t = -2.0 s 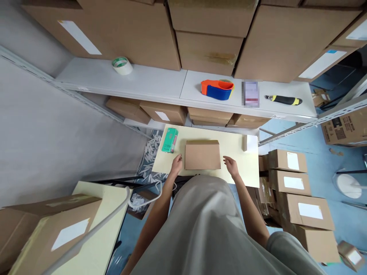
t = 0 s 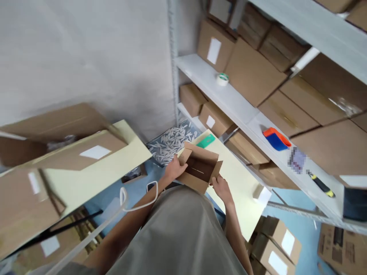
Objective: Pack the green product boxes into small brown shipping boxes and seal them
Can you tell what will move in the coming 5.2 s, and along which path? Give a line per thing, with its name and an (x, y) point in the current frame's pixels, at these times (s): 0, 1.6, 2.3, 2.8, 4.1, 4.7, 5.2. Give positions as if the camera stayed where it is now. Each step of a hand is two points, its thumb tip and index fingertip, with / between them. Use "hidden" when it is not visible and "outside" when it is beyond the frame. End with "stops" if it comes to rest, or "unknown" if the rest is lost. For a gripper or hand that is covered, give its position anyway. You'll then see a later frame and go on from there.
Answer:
small brown shipping box: (200, 168) (48, 175) (43, 180) outside stops
clear plastic wrap piece: hidden (51, 151) (31, 149) (9, 146) (62, 161) (74, 162) (79, 157)
left hand: (185, 164)/(177, 156) (36, 184)/(22, 162) (45, 189)/(21, 167) (6, 176)/outside (17, 176)/(26, 171) (73, 175)/(72, 164) (31, 180)/(43, 166)
right hand: (213, 178)/(210, 178) (44, 156)/(50, 148) unknown

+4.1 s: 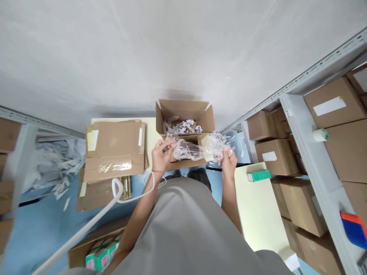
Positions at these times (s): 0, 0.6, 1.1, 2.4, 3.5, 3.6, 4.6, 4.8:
small brown shipping box: (187, 151) (187, 151) (187, 151) (187, 151) (187, 151) (187, 151) (178, 151) (170, 151)
clear plastic wrap piece: (198, 147) (205, 153) (210, 152) (211, 150) (205, 156) (200, 155) (178, 149) (170, 147)
left hand: (176, 145)/(176, 141) (197, 160)/(198, 150) (180, 152)/(189, 145) (178, 148)/(184, 146) (203, 160)/(201, 145) (198, 155)/(196, 149) (171, 150)/(168, 144) (163, 149)/(160, 143)
right hand: (225, 147)/(222, 150) (223, 148)/(220, 150) (240, 148)/(236, 149) (246, 146)/(241, 149) (214, 152)/(211, 149) (209, 153)/(206, 149) (192, 148)/(189, 150) (188, 147)/(186, 149)

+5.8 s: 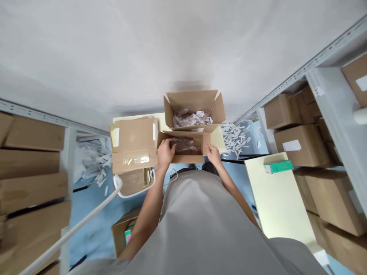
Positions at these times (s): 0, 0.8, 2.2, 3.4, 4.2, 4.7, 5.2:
small brown shipping box: (186, 146) (274, 191) (335, 228) (296, 209) (296, 208) (295, 205) (243, 159)
green product box: (279, 167) (279, 167) (287, 164) (301, 210) (296, 206) (292, 202) (240, 156)
clear plastic wrap piece: (184, 144) (296, 194) outside outside outside outside (277, 151)
left hand: (175, 144)/(174, 141) (250, 165)/(254, 165) (281, 174)/(278, 166) (292, 196)/(306, 202) (295, 190)/(303, 190) (286, 180)/(284, 181) (221, 150)/(220, 151)
right hand: (206, 145)/(208, 151) (281, 211)/(272, 214) (346, 250)/(330, 239) (298, 221)/(306, 218) (299, 224)/(304, 222) (318, 230)/(302, 228) (270, 162)/(265, 166)

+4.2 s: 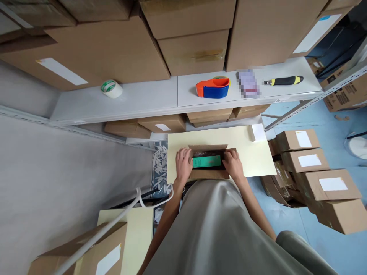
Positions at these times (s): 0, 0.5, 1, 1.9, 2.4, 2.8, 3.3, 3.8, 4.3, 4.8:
small brown shipping box: (208, 162) (203, 166) (139, 232) outside stops
green product box: (206, 161) (202, 164) (142, 225) (121, 273) stops
clear plastic wrap piece: (202, 154) (186, 166) outside hidden hidden hidden hidden hidden hidden hidden
clear plastic wrap piece: hidden hidden outside outside outside outside outside outside outside (122, 266)
left hand: (191, 158)/(192, 150) (180, 167)/(181, 168) (124, 259)/(126, 261) outside (89, 267)/(89, 266) outside outside outside outside outside/(127, 269)
right hand: (224, 160)/(223, 153) (223, 156)/(226, 159) (145, 202)/(158, 195) (100, 257)/(114, 246) (106, 243)/(119, 236) outside outside (114, 259)/(113, 262) (114, 261)/(119, 258) (122, 258)/(125, 253)

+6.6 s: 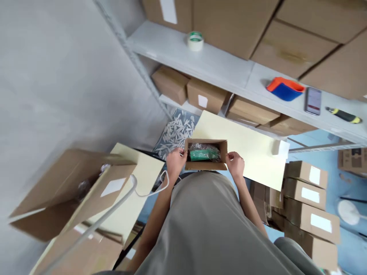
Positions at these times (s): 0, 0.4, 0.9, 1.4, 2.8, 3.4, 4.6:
small brown shipping box: (205, 154) (241, 147) (242, 146) (244, 142) (241, 148) (241, 148) (235, 142)
green product box: (204, 154) (238, 148) (244, 141) (244, 141) hidden hidden hidden
clear plastic wrap piece: (205, 150) (236, 146) (237, 143) hidden hidden hidden hidden
orange and blue tape dispenser: (285, 89) (285, 89) (285, 89) (285, 89) (281, 89) (277, 91) (243, 151)
left hand: (185, 152)/(184, 153) (217, 140)/(216, 141) (229, 159)/(227, 143) (226, 140)/(229, 134) (260, 113)/(263, 109) (250, 123)/(255, 121) (237, 140)/(235, 144)
right hand: (227, 155)/(227, 157) (257, 152)/(255, 155) (242, 163)/(244, 152) (251, 149)/(251, 141) (278, 102)/(283, 94) (278, 98)/(283, 92) (244, 160)/(243, 155)

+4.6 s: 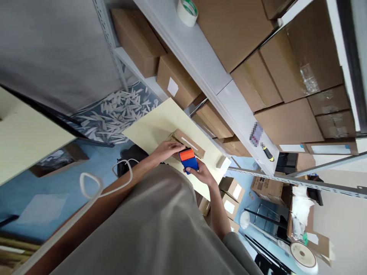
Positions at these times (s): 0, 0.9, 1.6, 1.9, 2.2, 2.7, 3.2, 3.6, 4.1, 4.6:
small brown shipping box: (185, 147) (181, 148) (181, 148) (183, 150) (189, 153) (191, 156) stops
orange and blue tape dispenser: (189, 160) (200, 157) (193, 152) (193, 152) (192, 154) (197, 159) (217, 177) (208, 174) (207, 170) (219, 135)
left hand: (186, 145)/(184, 149) (169, 131)/(166, 134) (170, 132)/(166, 136) (171, 133)/(165, 129) (184, 136)/(185, 134) (185, 140)/(186, 135) (186, 140)/(186, 134) (185, 140)/(186, 134) (184, 141)/(185, 133) (210, 146)/(220, 132)
right hand: (185, 169)/(187, 164) (199, 159)/(201, 161) (192, 153)/(196, 157) (192, 154)/(197, 158) (192, 157)/(195, 158) (200, 162)/(199, 166) (215, 179)/(219, 183) (204, 176)/(210, 179) (203, 170)/(203, 170) (220, 142)/(224, 138)

